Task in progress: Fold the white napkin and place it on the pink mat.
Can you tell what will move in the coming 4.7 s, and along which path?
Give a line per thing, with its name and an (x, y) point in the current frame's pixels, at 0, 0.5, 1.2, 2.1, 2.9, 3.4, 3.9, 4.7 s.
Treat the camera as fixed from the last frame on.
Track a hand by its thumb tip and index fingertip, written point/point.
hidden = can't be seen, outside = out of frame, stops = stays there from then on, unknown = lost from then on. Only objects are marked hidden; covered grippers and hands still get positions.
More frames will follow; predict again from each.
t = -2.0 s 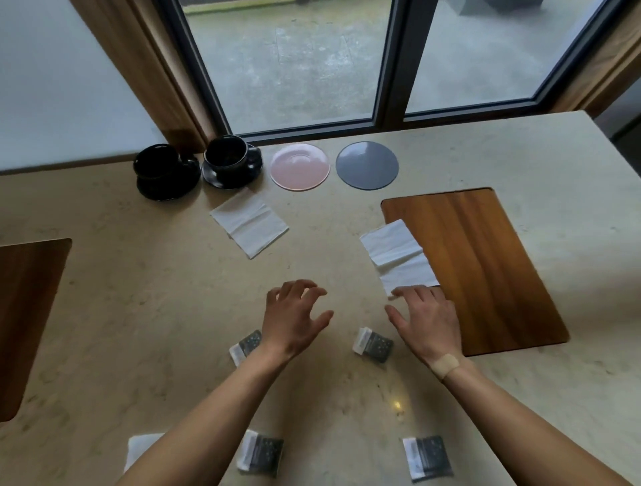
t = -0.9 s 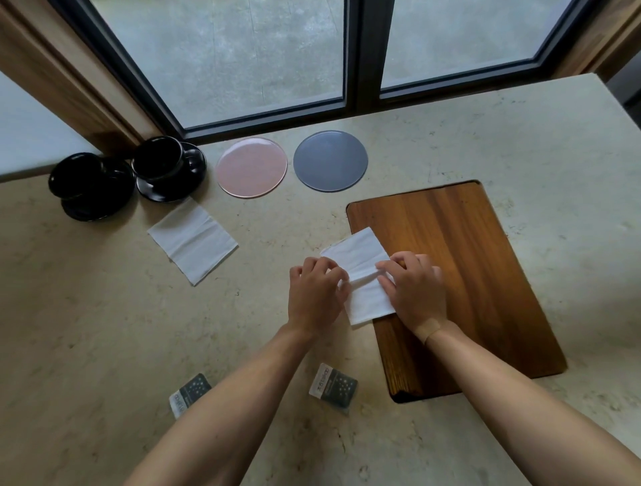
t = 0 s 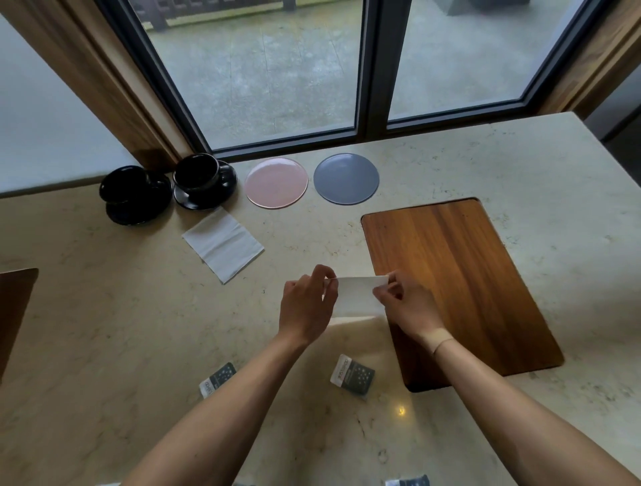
white paper napkin: (359, 298) (302, 325) (167, 406) outside outside outside outside outside
left hand: (334, 278)/(330, 276) (269, 319)/(267, 311) (120, 418)/(120, 395) outside/(82, 484) outside outside outside/(85, 473) (167, 303)/(165, 295)
right hand: (374, 287)/(379, 284) (323, 315)/(328, 311) (175, 401)/(180, 390) outside outside outside outside/(145, 467) (226, 284)/(230, 267)

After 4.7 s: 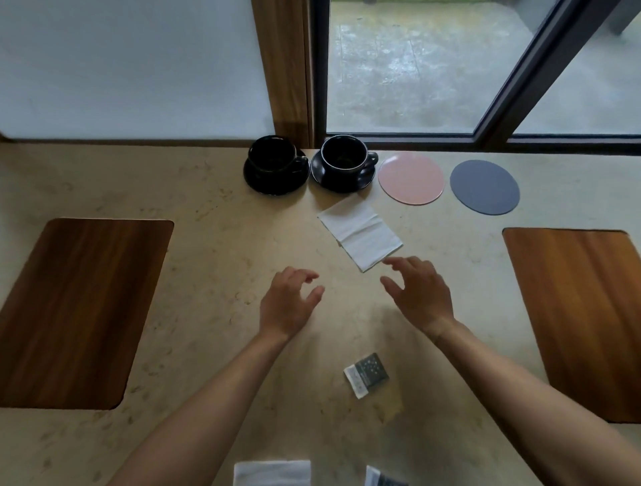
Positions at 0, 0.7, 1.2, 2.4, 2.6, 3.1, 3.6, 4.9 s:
white paper napkin: (360, 231) (357, 232) (359, 236) (277, 424) (272, 466) outside outside outside
left hand: (322, 283)/(317, 274) (346, 236)/(341, 234) (343, 240)/(341, 234) (255, 429)/(257, 415) (246, 463)/(245, 455) outside/(239, 475) outside/(234, 460) outside
right hand: (383, 275)/(385, 258) (372, 227)/(368, 217) (371, 229)/(374, 225) (305, 425)/(309, 410) (302, 462)/(306, 447) outside/(297, 465) outside/(291, 461) outside/(295, 484)

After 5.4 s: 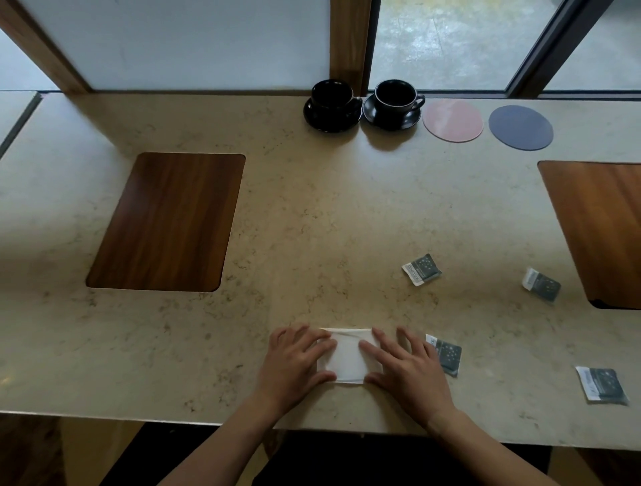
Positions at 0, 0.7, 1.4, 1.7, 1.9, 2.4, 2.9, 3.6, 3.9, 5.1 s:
white paper napkin: (349, 355) (351, 353) (352, 356) (356, 343) (372, 324) (468, 259) (510, 191) (471, 128) (462, 121) (451, 125)
white paper napkin: hidden hidden (352, 363) (356, 349) (373, 329) (479, 261) (524, 189) (478, 125) (468, 118) (457, 123)
left hand: (337, 378)/(332, 346) (329, 332)/(326, 316) (331, 334)/(328, 330) (336, 324)/(333, 323) (352, 302)/(350, 303) (454, 237)/(451, 235) (495, 177)/(493, 171) (459, 114)/(456, 112) (448, 107)/(446, 104) (444, 115)/(439, 102)
right hand: (367, 376)/(365, 347) (369, 338)/(368, 316) (368, 334)/(367, 326) (374, 328)/(378, 328) (394, 310)/(400, 312) (510, 249)/(509, 241) (557, 172)/(554, 169) (502, 109)/(503, 107) (488, 106)/(488, 105) (470, 112)/(475, 110)

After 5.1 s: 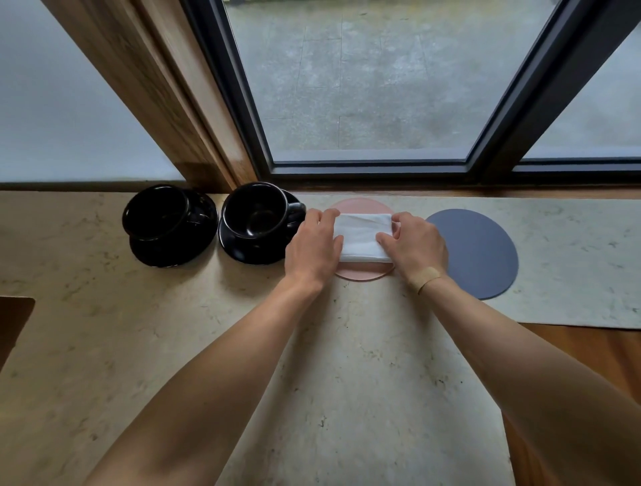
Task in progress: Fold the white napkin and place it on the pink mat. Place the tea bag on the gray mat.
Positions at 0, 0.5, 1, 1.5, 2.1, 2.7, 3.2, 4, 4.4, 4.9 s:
left hand: (339, 234)/(334, 212) (326, 254)/(321, 239) (277, 421)/(273, 392) outside outside outside outside outside outside outside
right hand: (382, 228)/(395, 218) (381, 247)/(397, 224) (368, 429)/(381, 388) outside outside outside outside outside outside outside

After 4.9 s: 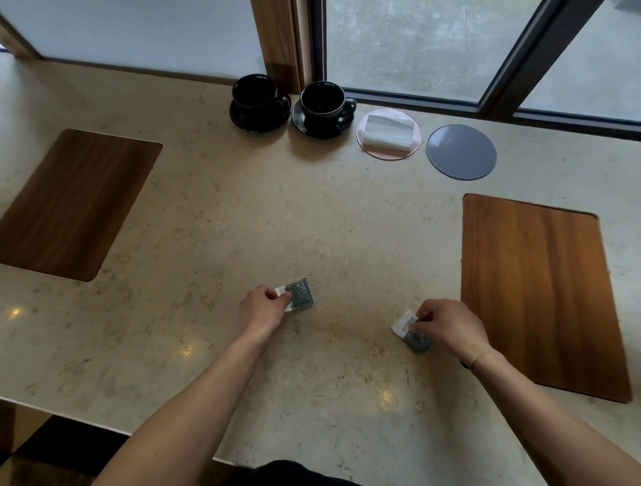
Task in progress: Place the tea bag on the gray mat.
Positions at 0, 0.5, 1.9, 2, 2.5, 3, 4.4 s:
green and white tea bag: (295, 296) (296, 295) (300, 292) (304, 291) (358, 247) (417, 172) (448, 146)
green and white tea bag: (412, 331) (411, 332) (412, 332) (413, 330) (451, 270) (476, 192) (474, 156)
green and white tea bag: (296, 298) (297, 297) (301, 294) (305, 293) (359, 250) (418, 173) (448, 148)
green and white tea bag: (413, 334) (412, 334) (415, 334) (417, 333) (455, 271) (479, 190) (474, 156)
left hand: (287, 291)/(280, 301) (288, 291)/(279, 306) (296, 291)/(287, 290) (300, 288)/(292, 285) (359, 242)/(359, 233) (419, 166)/(422, 161) (455, 140)/(455, 134)
right hand: (410, 322)/(414, 319) (408, 323)/(416, 321) (411, 329)/(418, 323) (414, 328)/(419, 322) (456, 266)/(459, 262) (480, 185)/(485, 184) (475, 149)/(483, 152)

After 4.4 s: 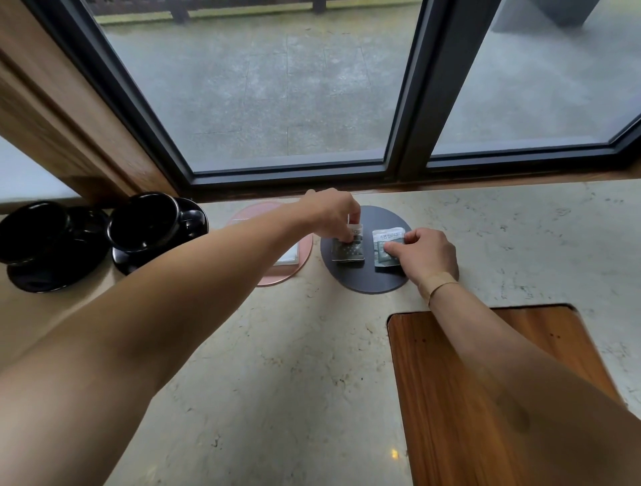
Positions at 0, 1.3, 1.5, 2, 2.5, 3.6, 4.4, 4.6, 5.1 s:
left hand: (356, 233)/(356, 222) (290, 311)/(287, 266) (308, 341)/(299, 286) (378, 324)/(361, 274) (384, 264)/(378, 228) (392, 265)/(389, 224) (393, 263)/(382, 223) stops
right hand: (386, 239)/(400, 238) (421, 334)/(445, 293) (430, 355)/(456, 295) (473, 333)/(488, 272) (407, 266)/(416, 224) (395, 265)/(402, 222) (396, 262)/(400, 223) (396, 261)/(397, 220) (398, 259)/(397, 217)

